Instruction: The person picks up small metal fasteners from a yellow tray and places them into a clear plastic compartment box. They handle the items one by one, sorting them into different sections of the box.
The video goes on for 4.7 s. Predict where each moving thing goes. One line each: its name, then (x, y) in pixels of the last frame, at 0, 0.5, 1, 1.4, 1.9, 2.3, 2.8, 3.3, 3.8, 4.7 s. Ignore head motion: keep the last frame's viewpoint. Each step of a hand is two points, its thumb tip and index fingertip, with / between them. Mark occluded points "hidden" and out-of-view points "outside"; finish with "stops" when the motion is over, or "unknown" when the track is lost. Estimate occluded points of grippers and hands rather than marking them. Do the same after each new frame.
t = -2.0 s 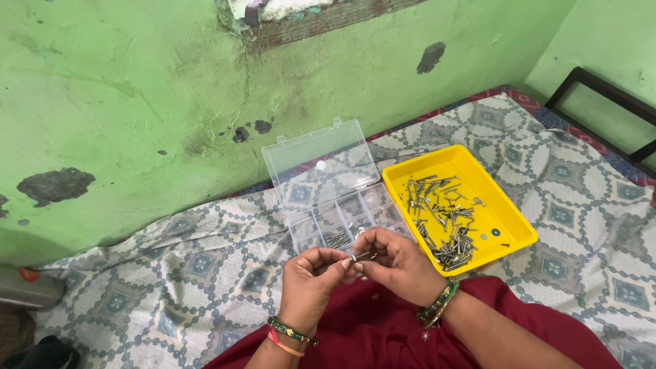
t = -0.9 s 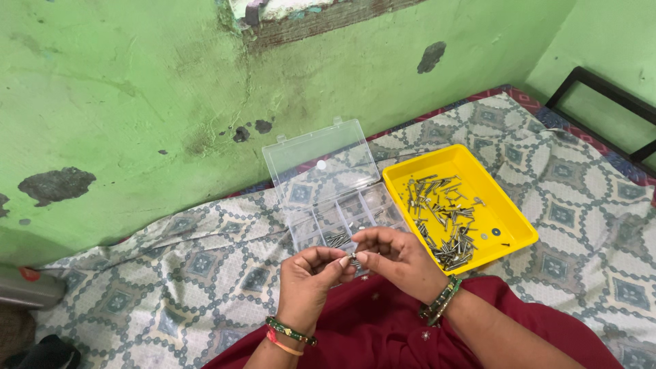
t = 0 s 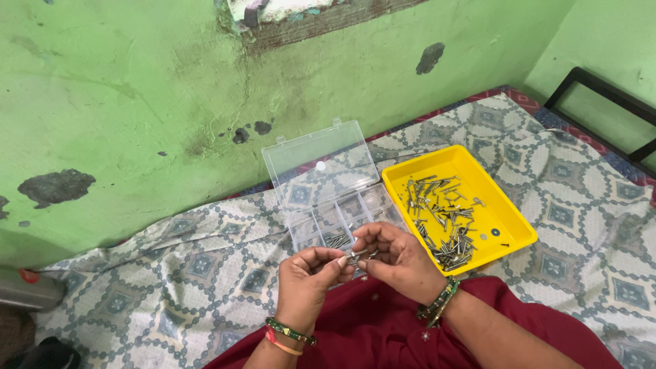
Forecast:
long silver screw: (361, 252) (361, 251) (359, 253) (357, 254) (341, 258) (337, 263) hidden hidden hidden hidden
silver flat-head screw: (339, 259) (337, 258) (332, 257) (333, 256) (305, 243) (307, 243) (311, 246) (315, 249) (320, 251) (350, 259)
silver screw: hidden hidden hidden hidden hidden hidden hidden hidden (415, 223) (366, 257)
left hand: (339, 259)/(344, 255) (338, 258)/(341, 255) (337, 258)/(339, 250) (339, 257)/(340, 252) (315, 239)/(314, 233) (319, 240)/(319, 233) (321, 243)/(323, 239) (326, 245)/(328, 240) (331, 248)/(334, 244) (352, 255)/(357, 257)
right hand: (366, 263)/(358, 236) (366, 257)/(356, 246) (365, 255)/(358, 248) (361, 260)/(353, 251) (348, 258)/(341, 253) (338, 264)/(333, 256) (440, 230)/(437, 225) (445, 260)/(440, 250) (417, 228)/(414, 225) (369, 263)/(363, 251)

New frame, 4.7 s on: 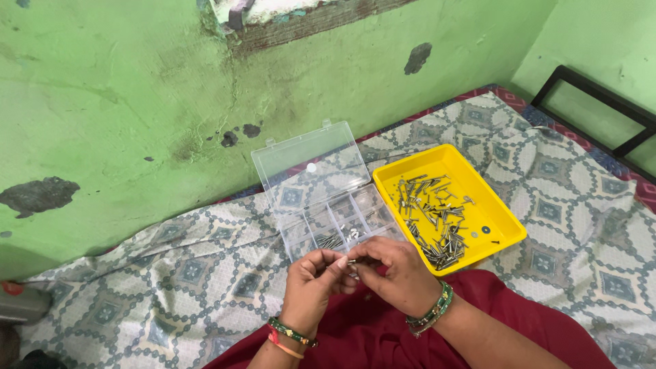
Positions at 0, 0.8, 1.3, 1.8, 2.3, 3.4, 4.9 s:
silver flat-head screw: (339, 263) (338, 266) (338, 266) (339, 267) (345, 264) (342, 267) (326, 257)
silver screw: (355, 261) (346, 271) (346, 272) (347, 273) (352, 264) (355, 263) (420, 205)
left hand: (341, 260)/(346, 261) (337, 258)/(353, 272) (339, 258)/(354, 271) (341, 259)/(352, 274) (343, 264)/(353, 273) (342, 269)/(351, 265) (323, 253)/(329, 254)
right hand: (358, 268)/(352, 255) (348, 278)/(348, 267) (349, 278)/(349, 268) (350, 278)/(350, 269) (356, 270)/(358, 261) (357, 271)/(358, 256) (425, 205)/(422, 202)

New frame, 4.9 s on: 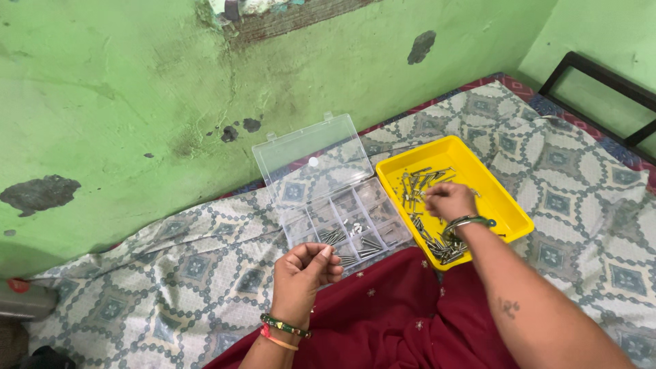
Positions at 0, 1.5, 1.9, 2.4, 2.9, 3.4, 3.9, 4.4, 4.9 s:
silver flat-head screw: (328, 253) (332, 252) (330, 252) (333, 256) (337, 256) (332, 265) (305, 262) (309, 259) (315, 230)
silver screw: hidden hidden (443, 228) (380, 221) (345, 257) hidden hidden hidden hidden
left hand: (325, 249)/(331, 250) (329, 250)/(336, 251) (325, 249)/(332, 251) (331, 253)/(337, 253) (333, 257)/(338, 257) (323, 264)/(331, 259) (296, 261)/(303, 259) (300, 257)/(307, 256) (309, 227)/(314, 226)
right hand: (431, 198)/(428, 195) (431, 243)/(428, 239) (443, 228)/(443, 227) (384, 225)/(380, 219) (348, 267)/(341, 243) (370, 296)/(373, 289) (382, 320)/(384, 306) (374, 330)/(382, 312) (378, 292)/(366, 272)

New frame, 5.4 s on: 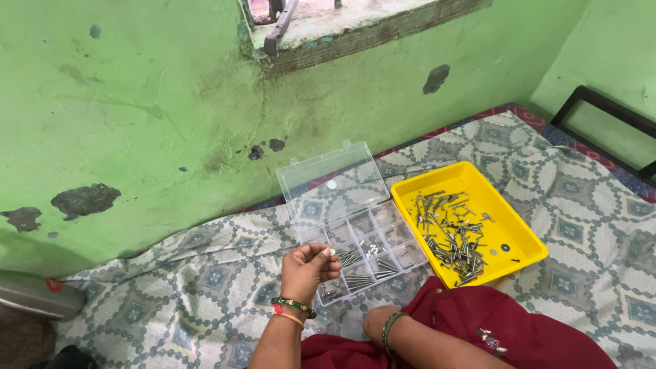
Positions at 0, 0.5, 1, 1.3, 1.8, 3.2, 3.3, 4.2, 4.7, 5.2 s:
silver flat-head screw: (331, 252) (335, 249) (362, 230) (354, 238) (356, 236) (360, 246) stops
left hand: (325, 249)/(330, 249) (330, 247)/(334, 247) (356, 227)/(361, 228) (349, 234)/(353, 235) (351, 233)/(355, 233) (358, 244)/(359, 240) stops
right hand: (375, 335)/(373, 331) (370, 337)/(370, 337) (361, 349)/(362, 348) (350, 346)/(353, 343) (371, 246)/(366, 243) (369, 249)/(364, 241) stops

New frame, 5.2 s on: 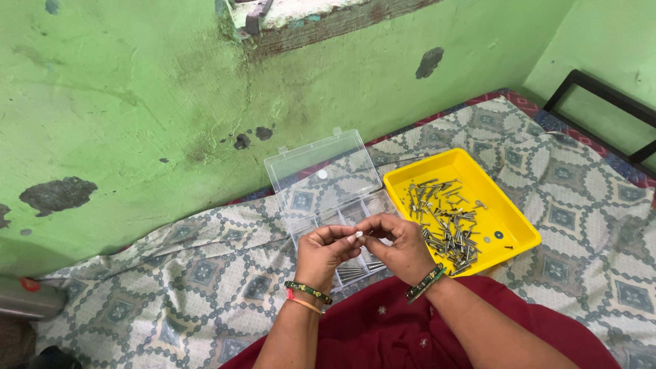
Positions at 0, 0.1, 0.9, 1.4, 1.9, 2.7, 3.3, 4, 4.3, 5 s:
silver screw: (364, 238) (364, 238) (364, 237) (365, 237) (365, 237) (364, 238) (367, 234) (371, 254) hidden hidden
right hand: (365, 239)/(362, 230) (364, 239)/(363, 224) (365, 239)/(364, 214) (364, 240)/(365, 215) (364, 240)/(365, 214) (363, 239)/(362, 219) (369, 234)/(364, 229) (378, 260)/(373, 254) (371, 286)/(372, 286) (365, 285)/(365, 281)

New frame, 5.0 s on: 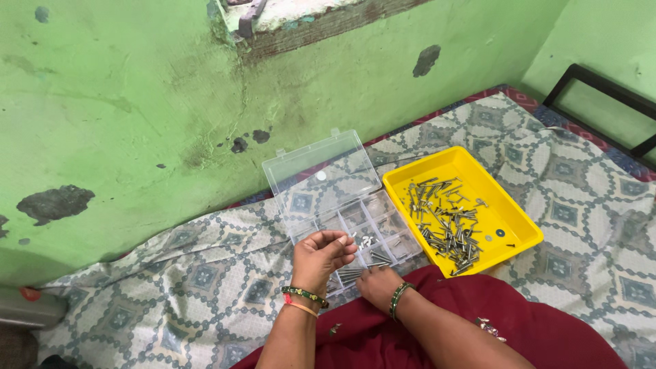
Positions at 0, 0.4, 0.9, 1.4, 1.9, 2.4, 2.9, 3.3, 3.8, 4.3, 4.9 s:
clear plastic compartment box: (334, 210) (334, 210) (334, 210) (338, 204) (341, 207) (336, 194) stops
silver screw: hidden hidden hidden hidden hidden hidden hidden hidden hidden (439, 228) (359, 232)
left hand: (342, 237)/(344, 236) (343, 237)/(345, 235) (321, 223)/(318, 216) (288, 207)/(269, 210) (288, 202)/(289, 207) (288, 204)/(277, 199) (332, 204)/(332, 203) (356, 218)/(356, 219) (347, 209)/(349, 210) (345, 209)/(347, 211) (349, 228)/(352, 226)
right hand: (368, 288)/(367, 284) (365, 286)/(367, 284) (376, 286)/(366, 273) (378, 291)/(372, 279) (368, 286)/(371, 286) (365, 272)/(367, 270) (445, 216)/(444, 211) (449, 228)/(447, 218) (446, 235)/(447, 226) (443, 231)/(453, 227) (372, 230)/(368, 226)

